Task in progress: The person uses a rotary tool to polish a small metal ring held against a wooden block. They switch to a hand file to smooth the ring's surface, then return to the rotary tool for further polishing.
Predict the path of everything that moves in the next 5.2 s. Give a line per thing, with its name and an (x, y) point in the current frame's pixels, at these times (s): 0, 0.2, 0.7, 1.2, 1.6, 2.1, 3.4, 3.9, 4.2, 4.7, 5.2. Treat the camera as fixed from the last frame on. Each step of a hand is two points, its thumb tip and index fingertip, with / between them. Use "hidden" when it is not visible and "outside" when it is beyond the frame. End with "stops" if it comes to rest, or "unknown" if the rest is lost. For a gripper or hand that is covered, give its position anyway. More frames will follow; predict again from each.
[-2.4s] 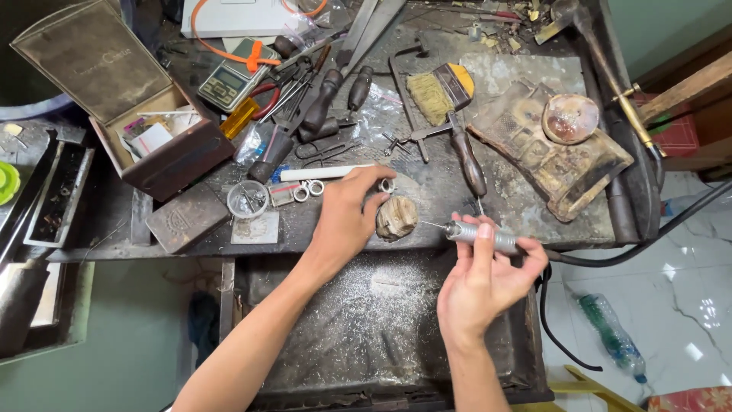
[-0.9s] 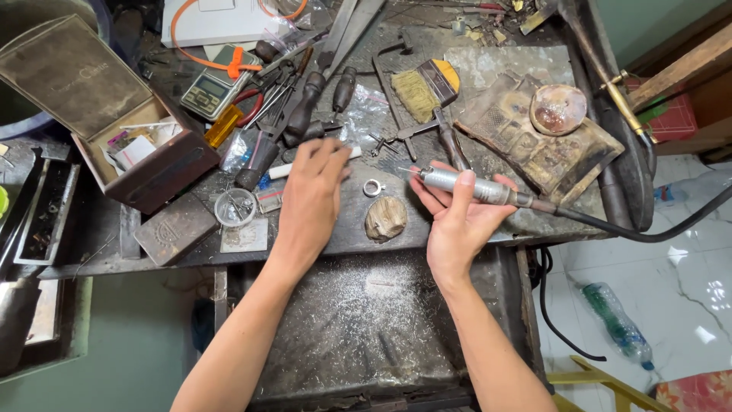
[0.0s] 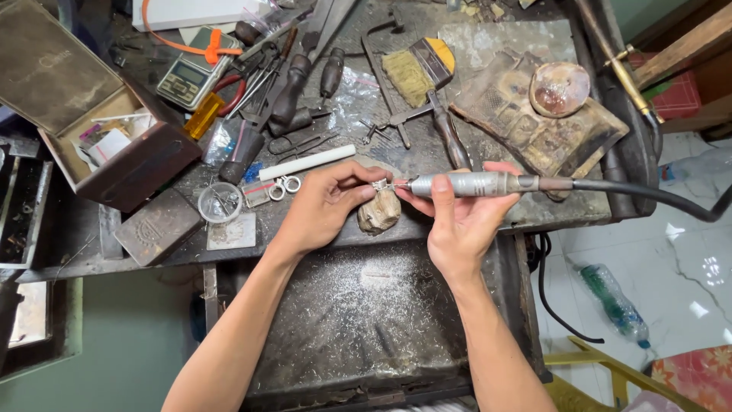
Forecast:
silver rotary tool handpiece with black cable: (463, 184) (462, 190) (459, 193) (472, 174) (411, 168) (413, 191) (404, 191) (400, 193) (406, 193) (395, 193) (402, 208)
small silver ring: (380, 184) (381, 187) (383, 186) (365, 181) hidden hidden hidden hidden hidden hidden (354, 175)
small metal chuck key: (373, 129) (373, 129) (373, 129) (373, 129) (373, 129) (372, 129) (393, 166) (390, 163) (386, 161) (376, 167) hidden
thin metal bur bit: (395, 185) (395, 188) (394, 187) (412, 157) (356, 154) (362, 167) (366, 171) (360, 174) (355, 168) (353, 170) (315, 173)
left hand: (375, 190)/(384, 178) (379, 191)/(383, 183) (380, 189)/(381, 184) (366, 178)/(370, 172) (366, 162)/(367, 156) (373, 171)/(373, 167) (375, 178)/(377, 164) (369, 175)/(376, 171) (366, 171)/(374, 167) (361, 169)/(368, 165) (320, 171)/(332, 175)
right hand: (441, 175)/(483, 161) (434, 178)/(479, 169) (429, 181)/(477, 174) (487, 167)/(496, 168) (423, 184)/(421, 196) (388, 131)/(380, 109) (397, 167)/(400, 165) (399, 166)/(386, 161) (390, 163)/(380, 158) (386, 178)/(371, 181) (387, 212)/(378, 190)

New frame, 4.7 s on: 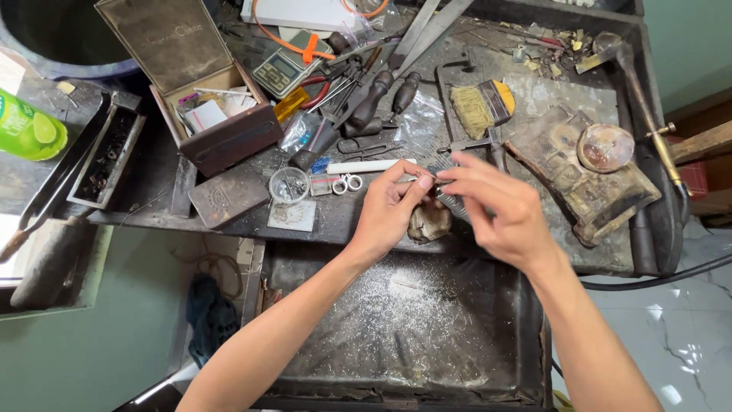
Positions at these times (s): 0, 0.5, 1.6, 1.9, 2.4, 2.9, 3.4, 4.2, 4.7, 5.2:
silver rotary tool handpiece with black cable: (459, 206) (467, 220) (468, 226) (473, 225) (472, 225) (473, 225) (473, 227) (474, 227) (483, 235) (483, 237)
thin metal bur bit: (421, 179) (395, 173) hidden hidden hidden hidden hidden hidden hidden hidden
left hand: (430, 179)/(435, 177) (401, 172)/(408, 178) (317, 198)/(323, 190) (339, 192)/(338, 178) (278, 187)/(273, 187) (270, 190)/(267, 186) (274, 188)/(276, 186) (302, 181)/(310, 152) (418, 209)/(418, 197) (428, 205)/(422, 201)
right hand: (455, 191)/(443, 191) (450, 221)/(451, 199) (450, 225)/(449, 203) (450, 223)/(451, 201) (451, 223)/(451, 201) (452, 225)/(451, 203) (453, 226)/(452, 204) (453, 225)/(452, 202) (459, 231)/(462, 207) (459, 233)/(464, 211)

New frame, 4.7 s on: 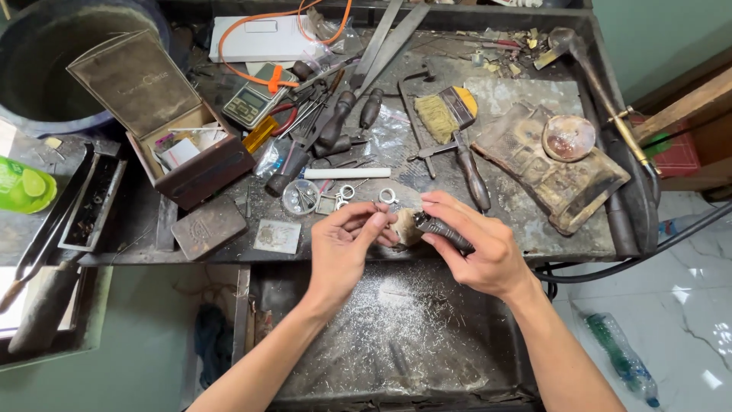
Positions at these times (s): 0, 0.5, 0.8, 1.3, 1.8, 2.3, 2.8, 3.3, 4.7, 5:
small metal chuck key: hidden hidden hidden hidden (424, 215) (425, 221) (431, 223) (431, 220) (434, 225) (432, 233)
thin metal bur bit: (383, 212) (395, 213) (396, 215) (401, 226) (397, 223) (398, 223) (400, 224) (402, 224) (405, 227) (408, 229)
left hand: (384, 216)/(384, 205) (393, 211)/(389, 208) (390, 212)/(386, 207) (392, 220)/(389, 215) (382, 220)/(378, 218) (386, 219)/(382, 218) (391, 218)/(387, 217) (392, 218)/(388, 216) (422, 241)/(409, 215) (426, 244)/(410, 230)
right hand: (425, 232)/(422, 208) (424, 234)/(424, 213) (424, 237)/(424, 214) (421, 240)/(421, 219) (431, 227)/(420, 221) (419, 237)/(416, 226) (440, 224)/(423, 232) (426, 241)/(423, 224) (438, 237)/(426, 238) (449, 231)/(437, 231)

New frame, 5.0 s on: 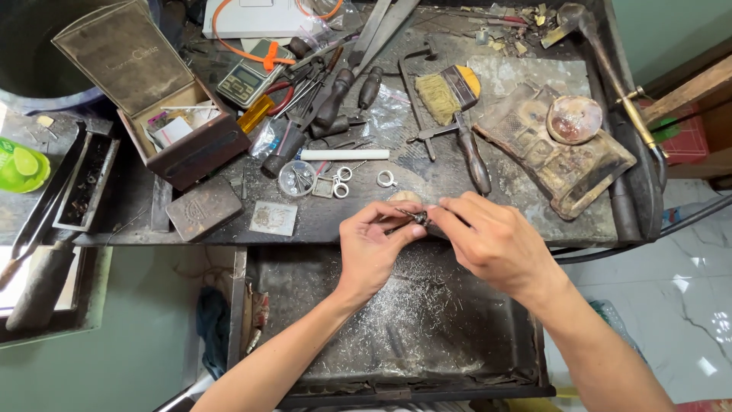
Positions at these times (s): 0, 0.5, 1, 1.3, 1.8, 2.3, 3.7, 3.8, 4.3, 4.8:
silver rotary tool handpiece with black cable: (439, 229) (438, 234) (426, 229) (427, 229) (429, 229) (426, 230) (468, 242) (472, 247) (495, 202) (487, 188)
small metal chuck key: (429, 214) (430, 221) (431, 216) (433, 213) (434, 211) (432, 218) (387, 119) stops
white wax stick: (345, 154) (345, 154) (345, 154) (345, 154) (345, 154) (345, 154) (345, 154) (345, 154) (347, 146) (372, 156)
thin metal bur bit: (406, 213) (409, 221) (410, 219) hidden hidden hidden (416, 228) (419, 231) (436, 183) (427, 171)
left hand: (424, 228)/(408, 214) (432, 233)/(415, 224) (427, 229)/(410, 222) (429, 228)/(412, 220) (429, 230)/(413, 221) (428, 231)/(413, 221) (437, 242)/(427, 225) (419, 229)/(412, 210) (359, 152)/(363, 144) (387, 167)/(392, 157)
right hand: (448, 214)/(435, 214) (446, 219)/(448, 233) (430, 219)/(443, 227) (429, 217)/(444, 226) (430, 219)/(442, 223) (430, 221)/(447, 227) (468, 241)/(458, 233) (475, 244)/(470, 236) (492, 190)/(515, 197) (490, 175)/(511, 179)

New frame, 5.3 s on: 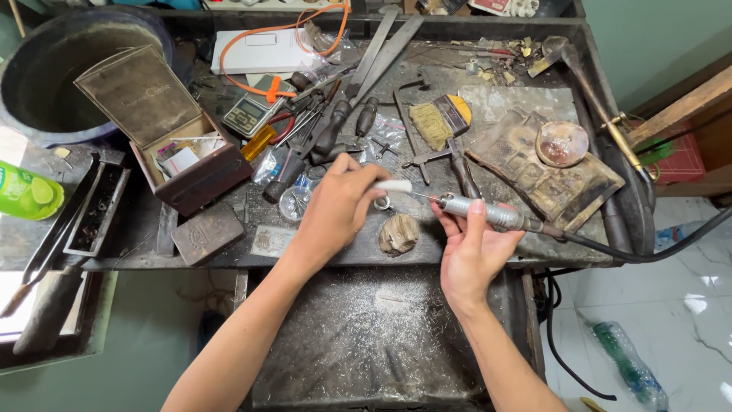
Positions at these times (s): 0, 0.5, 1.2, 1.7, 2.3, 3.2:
silver rotary tool handpiece with black cable: (482, 213) (491, 212) (480, 218) (476, 220) (471, 218) (462, 208)
small silver ring: (381, 203) (390, 205) (402, 209) stops
white wax stick: (369, 183) (382, 174) stops
thin metal bur bit: (422, 196) (433, 197) (425, 207) (418, 211) stops
left hand: (382, 192)/(386, 184) (386, 207)/(396, 198) (397, 210)/(403, 204) (403, 210)/(404, 208) stops
right hand: (479, 200)/(503, 203) (481, 199)/(512, 201) (471, 209)/(492, 203) (457, 210)/(486, 208) (447, 208)/(477, 207) (432, 203)/(466, 198)

